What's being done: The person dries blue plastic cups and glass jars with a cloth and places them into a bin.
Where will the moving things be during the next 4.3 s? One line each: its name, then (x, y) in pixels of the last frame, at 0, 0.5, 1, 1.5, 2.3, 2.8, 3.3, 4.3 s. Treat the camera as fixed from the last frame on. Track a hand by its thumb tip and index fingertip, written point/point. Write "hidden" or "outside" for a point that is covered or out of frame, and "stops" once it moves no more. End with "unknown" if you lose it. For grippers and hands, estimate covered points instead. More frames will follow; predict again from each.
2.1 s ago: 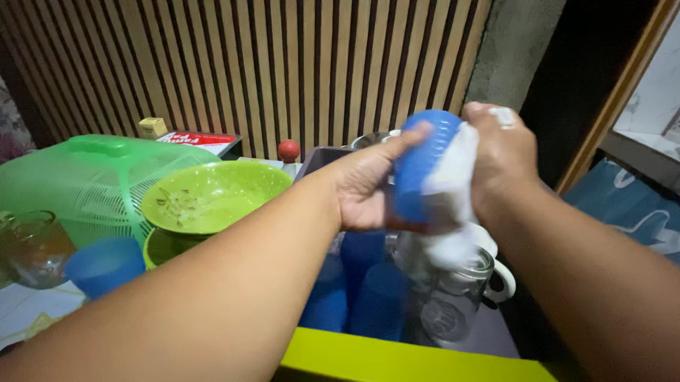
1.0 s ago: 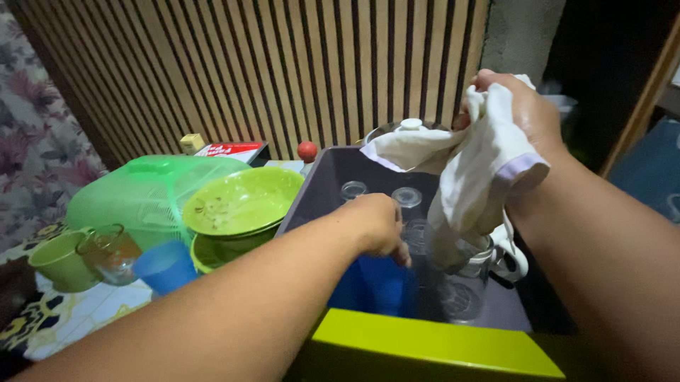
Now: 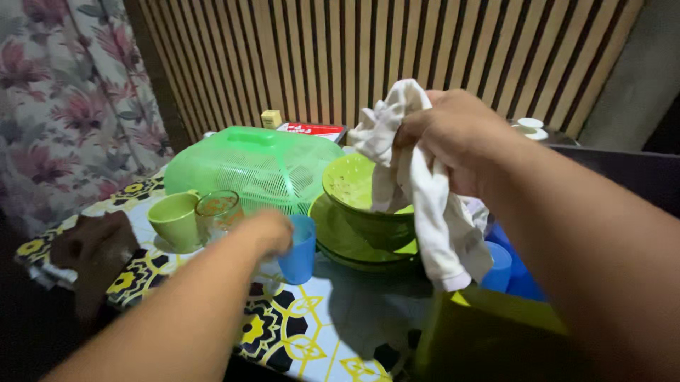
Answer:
blue plastic cup: (296, 249) (266, 158) outside (549, 171) outside outside (607, 147) outside
white cloth: (423, 180) (429, 128) (508, 85) (487, 133) (579, 132) (566, 162) (485, 145) (504, 178)
left hand: (284, 249)/(281, 243) (265, 140)/(256, 140) (494, 79)/(511, 101) (430, 127)/(461, 134) (542, 159)/(565, 186) (487, 121)/(486, 158) (453, 124)/(501, 150) (467, 107)/(522, 131)
right hand: (398, 132)/(387, 123) (453, 86)/(437, 53) (515, 109)/(492, 100) (489, 147)/(469, 138) (599, 93)/(608, 64) (578, 114)/(565, 103) (481, 140)/(468, 130) (524, 126)/(507, 116)

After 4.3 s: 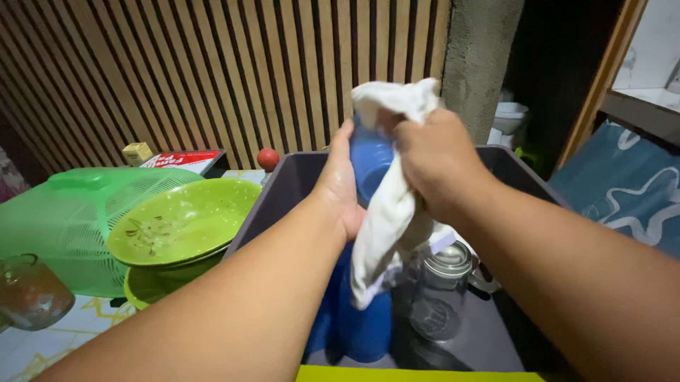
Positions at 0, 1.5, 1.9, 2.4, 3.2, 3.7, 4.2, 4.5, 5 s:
blue plastic cup: (372, 159) (380, 149) (370, 175) (382, 172) (351, 199) (385, 169) (398, 163) (398, 157) (347, 156)
white cloth: (391, 186) (451, 227) (421, 160) (373, 99) (361, 174) (450, 177) (444, 209) (453, 211) (383, 135)
left hand: (347, 119)/(407, 136) (352, 106)/(395, 134) (339, 140)/(380, 163) (353, 120)/(404, 148) (336, 137)/(390, 144) (405, 180)/(379, 136) (403, 194)/(388, 123) (373, 148)/(387, 112) (323, 152)/(337, 155)
right hand: (399, 133)/(386, 124) (367, 137)/(403, 171) (425, 92)/(405, 134) (405, 137)/(390, 118) (367, 175)/(363, 164) (464, 117)/(454, 117) (400, 120)/(389, 146) (412, 172)/(411, 159) (398, 159)/(390, 128)

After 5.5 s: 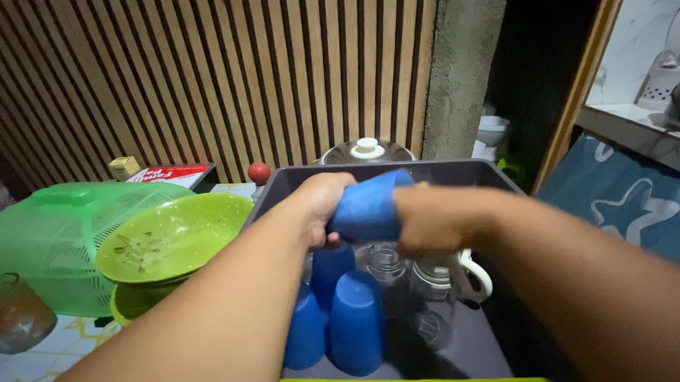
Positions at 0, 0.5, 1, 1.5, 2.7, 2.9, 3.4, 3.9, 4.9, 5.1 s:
blue plastic cup: (372, 206) (392, 185) (384, 161) (377, 192) (381, 164) (364, 185) (405, 181) (378, 168) (388, 195) (386, 187)
white cloth: (408, 181) (437, 214) (448, 150) (375, 142) (429, 124) (357, 114) (426, 115) (449, 165) (433, 213) (431, 196)
left hand: (360, 184)/(361, 198) (371, 148)/(392, 199) (366, 132)/(403, 170) (365, 149)/(404, 160) (367, 119)/(404, 140) (331, 135)/(375, 155) (383, 133)/(419, 163) (355, 136)/(397, 149) (381, 139)/(421, 182) (399, 142)/(426, 166)
right hand: (409, 258)/(392, 241) (424, 183)/(403, 144) (461, 118)/(465, 95) (367, 147)/(359, 132) (402, 128)/(392, 112) (371, 155)/(357, 146) (411, 104)/(404, 99) (463, 114)/(447, 128) (405, 126)/(398, 131) (409, 119)/(402, 130)

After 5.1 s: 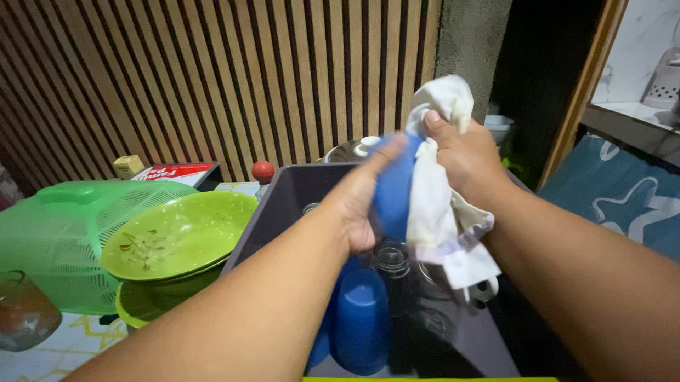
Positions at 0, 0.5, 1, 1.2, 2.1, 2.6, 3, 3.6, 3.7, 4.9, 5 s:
blue plastic cup: (395, 187) (356, 161) (357, 139) (388, 172) (390, 172) (386, 169) (416, 168) (374, 185) (384, 197) (381, 188) (391, 180)
white cloth: (441, 196) (373, 159) (360, 209) (410, 212) (415, 182) (409, 187) (465, 168) (427, 263) (430, 284) (403, 193) (424, 197)
left hand: (410, 141)/(436, 167) (335, 123)/(371, 112) (358, 133)/(395, 142) (368, 130)/(421, 154) (376, 130)/(421, 156) (377, 125)/(424, 158) (414, 146)/(423, 170) (352, 155)/(367, 166) (364, 155)/(375, 169) (385, 141)/(422, 167) (385, 136)/(425, 163)
right hand: (420, 118)/(412, 129) (383, 133)/(359, 125) (362, 178)/(342, 156) (405, 144)/(390, 128) (411, 132)/(406, 110) (409, 132)/(403, 114) (504, 110)/(479, 112) (403, 228)/(383, 197) (395, 251)/(379, 241) (375, 145)/(371, 153) (392, 127)/(383, 138)

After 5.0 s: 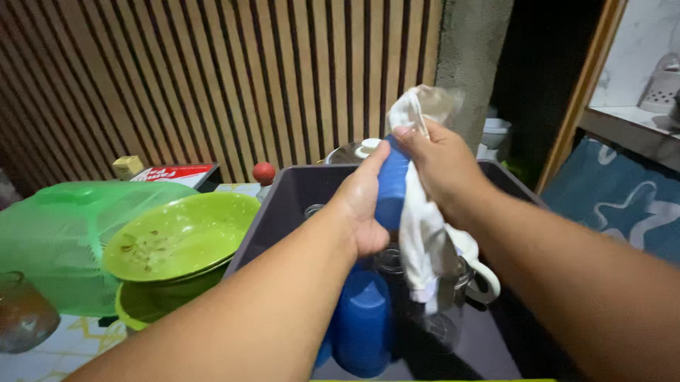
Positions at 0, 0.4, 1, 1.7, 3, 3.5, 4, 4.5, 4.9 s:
blue plastic cup: (392, 185) (390, 173) (415, 195) hidden (409, 175) (377, 175) (389, 170) (377, 191) (434, 190)
white cloth: (425, 202) (418, 206) (451, 201) (379, 164) (457, 190) (402, 199) (416, 161) (384, 194) (475, 198)
left hand: (387, 141)/(426, 167) (371, 139)/(420, 161) (428, 148)/(450, 181) (367, 138)/(404, 143) (382, 142)/(424, 175) (383, 138)/(421, 152) (375, 131)/(418, 147) (361, 135)/(404, 157) (417, 149)/(438, 185)
right hand: (394, 132)/(385, 143) (380, 152)/(384, 133) (447, 101)/(436, 126) (360, 169)/(353, 140) (451, 110)/(438, 127) (405, 163)/(385, 123) (435, 115)/(425, 99) (373, 158)/(362, 139) (476, 103)/(461, 136)

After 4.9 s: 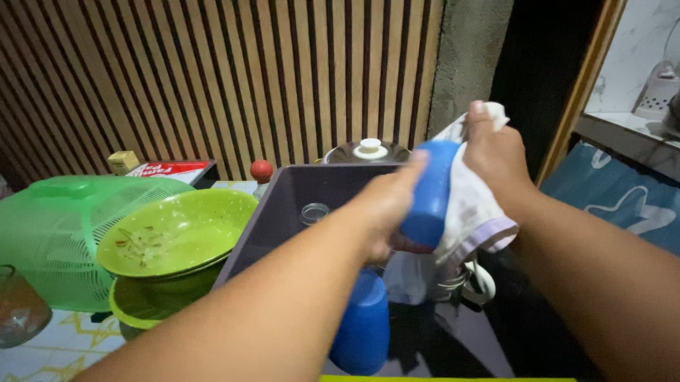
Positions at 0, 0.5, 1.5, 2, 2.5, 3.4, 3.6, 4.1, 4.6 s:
blue plastic cup: (429, 193) (430, 186) (405, 168) (382, 185) (420, 187) (418, 204) (374, 182) (373, 175) (369, 195)
white cloth: (470, 202) (487, 199) (441, 195) (403, 201) (470, 199) (456, 192) (420, 209) (415, 188) (380, 182)
left hand: (413, 153)/(434, 188) (422, 135)/(463, 178) (396, 139)/(399, 145) (369, 137)/(417, 159) (443, 165)/(461, 184) (414, 139)/(440, 178) (370, 131)/(409, 150) (342, 124)/(391, 136) (353, 126)/(399, 149)
right hand: (471, 108)/(456, 140) (482, 93)/(459, 123) (435, 143)/(430, 159) (390, 130)/(376, 114) (447, 120)/(441, 115) (424, 128)/(415, 131) (391, 146)/(379, 132) (405, 105)/(391, 111) (363, 149)/(343, 134)

